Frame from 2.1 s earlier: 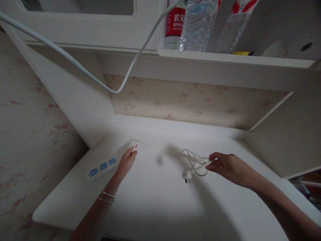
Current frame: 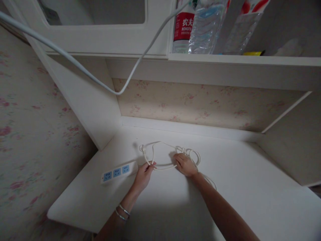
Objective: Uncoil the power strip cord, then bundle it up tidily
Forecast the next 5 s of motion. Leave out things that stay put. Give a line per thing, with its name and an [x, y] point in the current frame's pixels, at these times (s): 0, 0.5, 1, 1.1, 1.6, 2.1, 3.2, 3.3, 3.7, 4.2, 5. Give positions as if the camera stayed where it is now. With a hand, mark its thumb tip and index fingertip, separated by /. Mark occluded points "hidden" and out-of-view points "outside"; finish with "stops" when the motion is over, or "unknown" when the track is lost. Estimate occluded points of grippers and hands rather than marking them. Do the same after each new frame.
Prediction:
white power strip with cord: [118, 172] [119, 173] [118, 173] [118, 173] [119, 172] [119, 171] [109, 172] [109, 173] [117, 171] [120, 172] [121, 172]
right hand: [177, 162]/[173, 158] [159, 164]/[156, 161] [156, 164]/[150, 153] [157, 164]/[150, 157] [156, 165]/[151, 162] [157, 164]/[155, 166] unknown

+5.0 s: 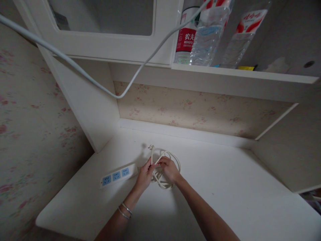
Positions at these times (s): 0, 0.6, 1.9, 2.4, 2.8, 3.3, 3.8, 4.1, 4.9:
white power strip with cord: [118, 175] [116, 175] [111, 174] [117, 176] [120, 177] [120, 178] [119, 179] [119, 178] [115, 179]
left hand: [155, 164]/[155, 157] [155, 165]/[158, 169] [148, 157]/[150, 158] [155, 166]/[158, 163] [156, 170]/[158, 170] [155, 163]/[157, 163] [153, 162]/[156, 162] [155, 164]/[157, 163] [154, 165]/[156, 167]
right hand: [161, 161]/[155, 160] [159, 166]/[155, 163] [190, 196]/[190, 195] [160, 164]/[163, 173] [154, 161]/[154, 167] [159, 163]/[157, 160] [156, 165]/[152, 154] [159, 166]/[157, 164] [199, 156]/[196, 156]

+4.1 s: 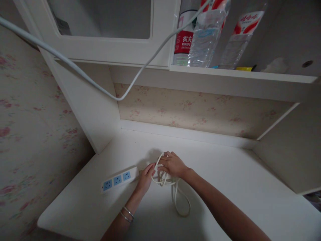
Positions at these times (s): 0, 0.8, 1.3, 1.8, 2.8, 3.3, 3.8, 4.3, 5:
white power strip with cord: [119, 179] [115, 180] [120, 178] [120, 178] [123, 179] [123, 179] [124, 179] [123, 177] [126, 178]
left hand: [155, 165]/[158, 164] [154, 165]/[156, 168] [156, 162]/[159, 160] [155, 164]/[158, 161] [160, 171]/[163, 171] [158, 170]/[162, 165] [159, 166]/[158, 160] [163, 166]/[163, 158] [164, 170]/[165, 167]
right hand: [159, 167]/[157, 165] [199, 157]/[197, 157] [171, 184]/[175, 188] [172, 162]/[172, 172] [160, 162]/[160, 168] [162, 163]/[164, 161] [166, 163]/[165, 167] [166, 166]/[161, 157] [167, 174]/[163, 169]

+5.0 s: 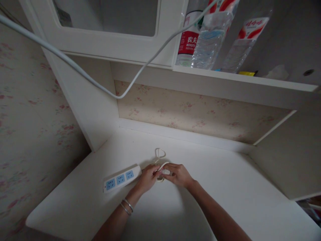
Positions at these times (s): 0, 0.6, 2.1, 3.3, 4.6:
white power strip with cord: [122, 179] [116, 180] [124, 154] [123, 145] [123, 145]
left hand: [161, 171]/[163, 168] [152, 166]/[156, 167] [136, 137]/[137, 136] [140, 168]/[143, 164] [163, 187]/[157, 187]
right hand: [164, 176]/[160, 170] [184, 166]/[184, 172] [172, 179]/[169, 177] unknown

